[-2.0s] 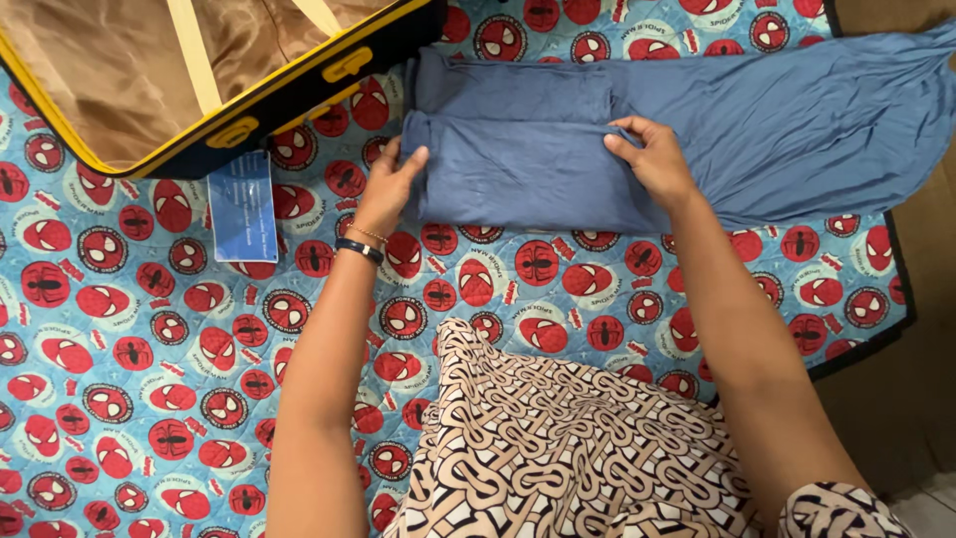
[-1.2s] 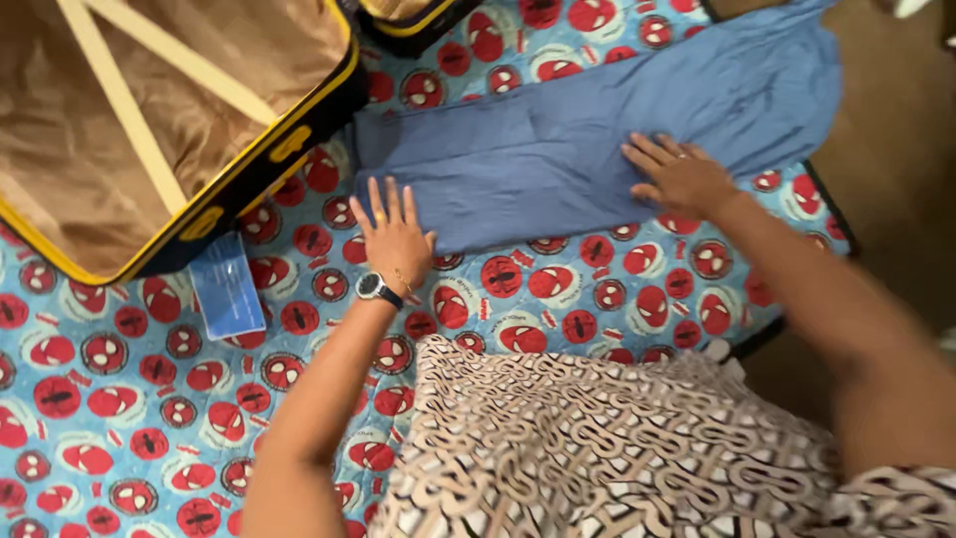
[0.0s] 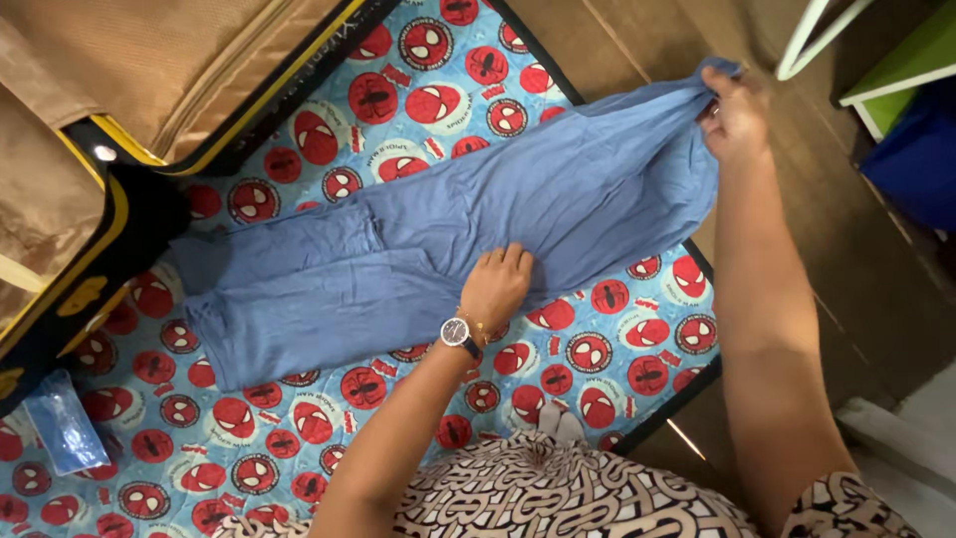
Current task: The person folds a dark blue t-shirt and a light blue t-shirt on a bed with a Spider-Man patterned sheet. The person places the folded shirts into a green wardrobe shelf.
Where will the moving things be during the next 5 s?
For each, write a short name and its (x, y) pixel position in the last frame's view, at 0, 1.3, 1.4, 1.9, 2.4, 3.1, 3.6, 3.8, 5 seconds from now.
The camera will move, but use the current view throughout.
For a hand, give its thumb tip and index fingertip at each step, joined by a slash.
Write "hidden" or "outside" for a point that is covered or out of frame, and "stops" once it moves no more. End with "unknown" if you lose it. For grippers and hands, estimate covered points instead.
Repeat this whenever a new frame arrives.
light blue t-shirt: (463, 232) (401, 265) (373, 284) (347, 292) (351, 290) (361, 281) (364, 298) (340, 310) (279, 338)
left hand: (523, 274)/(519, 267) (317, 300)/(318, 289) (306, 307)/(307, 294) (303, 287)/(285, 278) (276, 307)/(260, 299) (251, 340)/(213, 349) (257, 378)/(226, 370) (216, 398)/(199, 391) (219, 401)/(200, 388)
right hand: (710, 72)/(720, 75) (569, 160)/(585, 152) (482, 209)/(496, 191) (421, 256)/(418, 238) (486, 199)/(508, 183) (490, 244)/(494, 226) (498, 226)/(494, 196) (438, 244)/(441, 198) (258, 337)/(250, 290)

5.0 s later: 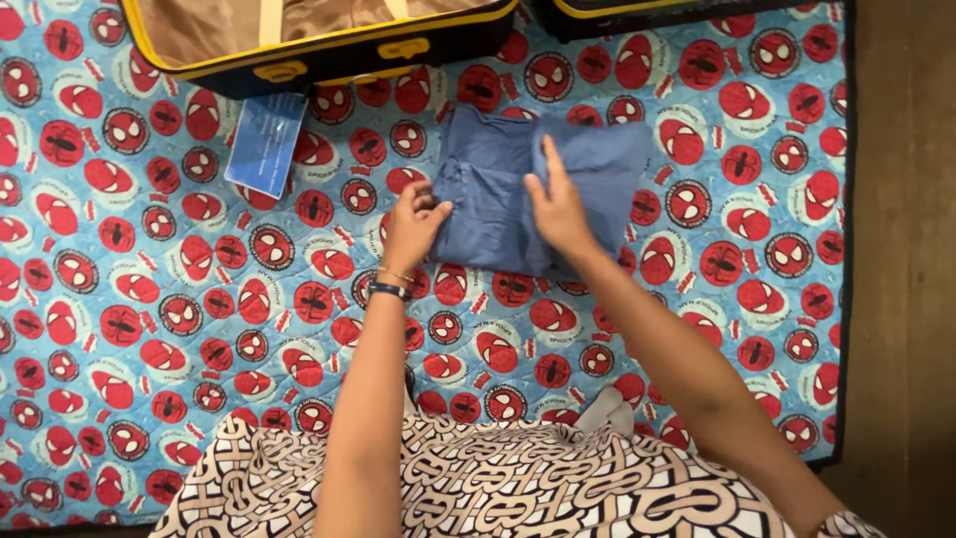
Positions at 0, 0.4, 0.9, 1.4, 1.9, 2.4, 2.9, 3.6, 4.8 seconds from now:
light blue t-shirt: (535, 191) (524, 191) (522, 195) (516, 190) (522, 199) (567, 189) (570, 191) (583, 190) outside
left hand: (449, 204)/(432, 184) (438, 222)/(443, 215) (450, 222)/(444, 185) (452, 217)/(421, 198) (465, 219)/(459, 177) (588, 245)/(590, 174) (558, 252)/(572, 228) (567, 217)/(556, 188) outside
right hand: (527, 177)/(550, 137) (450, 202)/(472, 142) (569, 179)/(574, 150) (502, 236)/(524, 176) (558, 197)/(550, 170) (635, 184)/(622, 173) (609, 146)/(623, 144) (598, 192)/(611, 175) outside

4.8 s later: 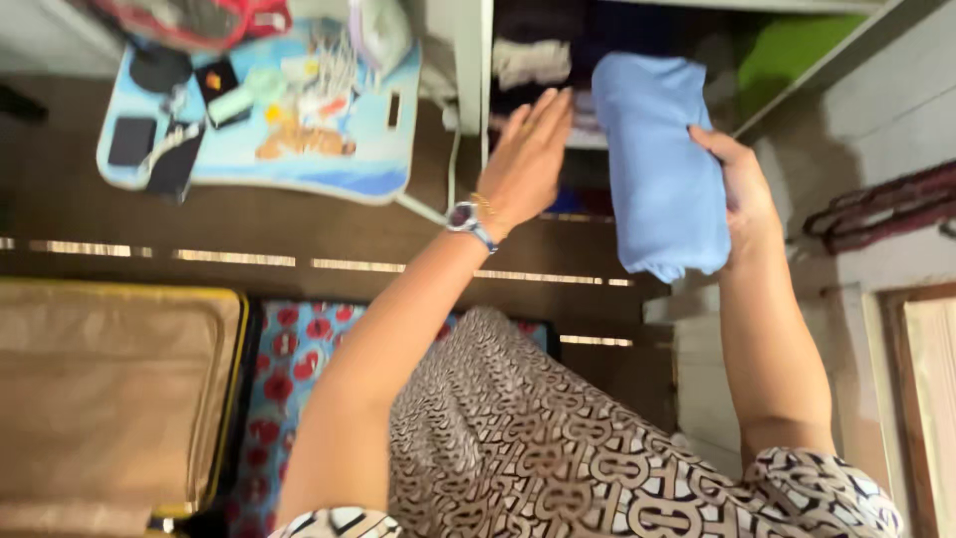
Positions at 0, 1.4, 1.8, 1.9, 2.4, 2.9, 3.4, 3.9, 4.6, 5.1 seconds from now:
light blue t-shirt: (662, 164) outside outside outside hidden hidden hidden hidden hidden hidden
black suitcase with yellow trim: (112, 403) (112, 403) (112, 403) (112, 403) (112, 403) (112, 403) (121, 346) (53, 374) (55, 275) (35, 230)
left hand: (545, 165)/(563, 107) outside (613, 10)/outside (605, 38)/(660, 2) (415, 192)/(414, 156) (33, 522)/(53, 522) outside outside (74, 296)/(19, 324) (157, 259)/(128, 227)
right hand: (698, 131)/(672, 130) outside outside outside (561, 84)/(566, 76) (134, 371)/(126, 367) (194, 475)/(182, 488) (145, 466)/(121, 473) outside (152, 95)/(148, 114)

